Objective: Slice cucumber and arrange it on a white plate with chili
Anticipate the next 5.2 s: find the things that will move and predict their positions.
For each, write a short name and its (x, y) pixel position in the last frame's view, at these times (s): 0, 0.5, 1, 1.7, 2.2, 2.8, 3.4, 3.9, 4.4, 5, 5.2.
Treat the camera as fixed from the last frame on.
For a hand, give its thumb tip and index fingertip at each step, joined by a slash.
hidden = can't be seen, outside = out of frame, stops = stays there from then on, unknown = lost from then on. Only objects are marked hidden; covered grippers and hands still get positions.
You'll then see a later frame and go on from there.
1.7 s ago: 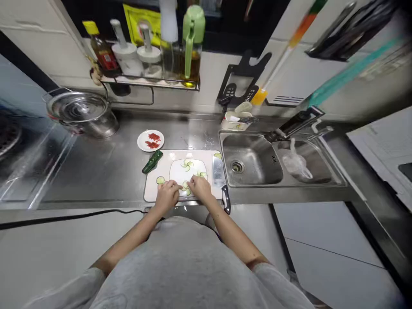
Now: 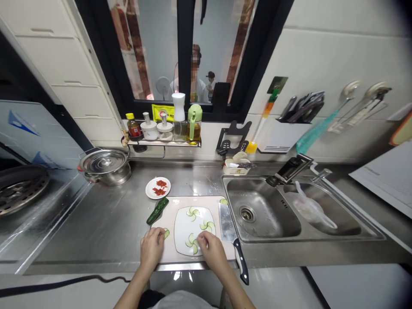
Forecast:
thin cucumber slice: (166, 233) (167, 234) (172, 232) (176, 233) (178, 233) (177, 236) (180, 224) stops
left hand: (162, 234)/(165, 234) (166, 231)/(168, 231) (174, 231)/(175, 225) (177, 231)/(178, 228) (179, 235)/(177, 226) (178, 237)/(177, 227) (176, 226)/(181, 219) (176, 225)/(181, 220) stops
right hand: (200, 237)/(199, 242) (182, 237)/(180, 230) (174, 233)/(177, 235) (179, 237)/(178, 240) (182, 237)/(181, 240) (181, 239)/(181, 242) (182, 226)/(183, 229) (179, 232)/(180, 229) stops

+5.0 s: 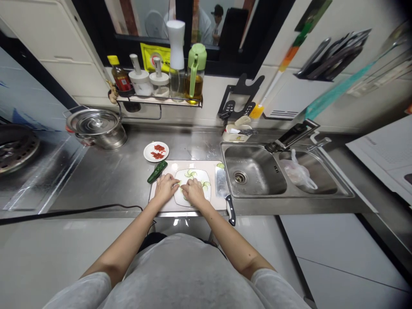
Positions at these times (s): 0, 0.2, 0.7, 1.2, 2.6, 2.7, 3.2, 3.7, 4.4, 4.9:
thin cucumber slice: hidden hidden hidden hidden (165, 190) (165, 190) (167, 191) (175, 183) stops
left hand: (179, 185)/(180, 182) (179, 184)/(179, 181) (179, 184)/(180, 181) (180, 184)/(181, 181) (163, 192)/(161, 188) (164, 192)/(161, 187) (166, 190)/(165, 189) (175, 184)/(173, 182) (178, 187)/(178, 182) (177, 185)/(174, 176)
right hand: (183, 189)/(182, 188) (182, 189)/(182, 188) (183, 189)/(182, 187) (183, 189)/(183, 188) (216, 186)/(213, 186) (216, 186)/(213, 186) (210, 188)/(206, 187) (178, 183)/(176, 184) (181, 188)/(180, 191) (181, 187)/(181, 189)

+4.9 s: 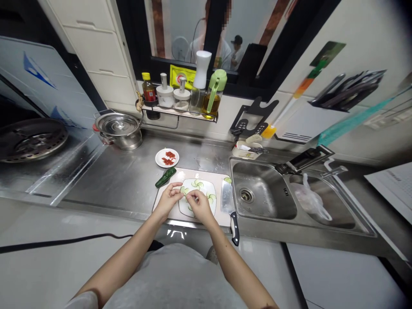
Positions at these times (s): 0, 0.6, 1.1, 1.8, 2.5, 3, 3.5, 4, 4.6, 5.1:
left hand: (185, 193)/(182, 184) (187, 198)/(184, 188) (184, 196)/(185, 190) (183, 194)/(184, 192) (184, 192)/(183, 191) (186, 192)/(185, 189) (176, 182)/(175, 180) (163, 156)/(163, 154) (171, 155)/(173, 154) (169, 157)/(171, 155)
right hand: (188, 195)/(187, 198) (190, 198)/(190, 199) (189, 193)/(189, 194) (188, 191)/(188, 193) (194, 189)/(193, 189) (192, 193)/(193, 193) (204, 188)/(203, 189) (208, 193)/(207, 196) stops

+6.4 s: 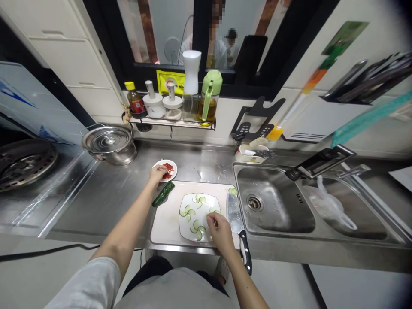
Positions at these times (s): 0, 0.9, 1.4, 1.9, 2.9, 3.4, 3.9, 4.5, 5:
small red chili piece: (166, 170) (199, 193) (196, 194) (197, 199) stops
small red chili piece: hidden hidden hidden hidden hidden hidden hidden (166, 170) (181, 174)
left hand: (168, 169)/(167, 168) (199, 194)/(200, 187) (193, 199)/(196, 192) (196, 199)/(197, 196) (196, 199)/(197, 195) (183, 184)/(183, 181) (162, 173)/(163, 173) (166, 170)/(166, 172) (182, 172)/(180, 173)
right hand: (209, 217)/(206, 219) (200, 194)/(200, 195) (204, 198)/(202, 200) (200, 199)/(200, 202) (203, 198)/(202, 200) (211, 199)/(209, 201) (210, 210)/(209, 214) stops

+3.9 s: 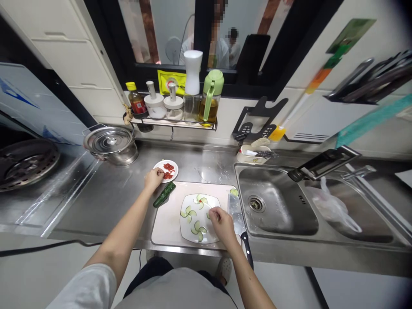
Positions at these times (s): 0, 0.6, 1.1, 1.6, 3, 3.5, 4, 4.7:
small red chili piece: hidden (167, 171) (182, 175) (211, 201) (213, 214) stops
left hand: (163, 173)/(163, 173) (167, 171)/(167, 172) (183, 172)/(181, 173) (211, 204)/(207, 201) (211, 213)/(210, 213) stops
right hand: (211, 211)/(210, 215) (213, 214)/(211, 218) (213, 213)/(211, 216) (215, 204)/(212, 204) (216, 214)/(215, 215) stops

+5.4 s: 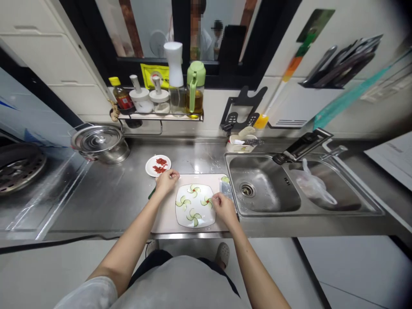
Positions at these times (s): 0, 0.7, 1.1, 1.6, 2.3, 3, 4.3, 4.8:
small red chili piece: hidden hidden (160, 167) (177, 177) (193, 212) (190, 212) (193, 216) (192, 217)
left hand: (177, 175)/(177, 175) (159, 164)/(158, 165) (161, 167)/(159, 167) (177, 176)/(176, 177) (192, 211)/(191, 212) (187, 211)/(187, 208) (192, 215)/(191, 214) (190, 214)/(190, 213)
right hand: (214, 198)/(212, 200) (210, 199)/(209, 203) (212, 200)/(210, 204) (207, 201)/(206, 204) (196, 211)/(195, 213) (196, 214)/(196, 218) stops

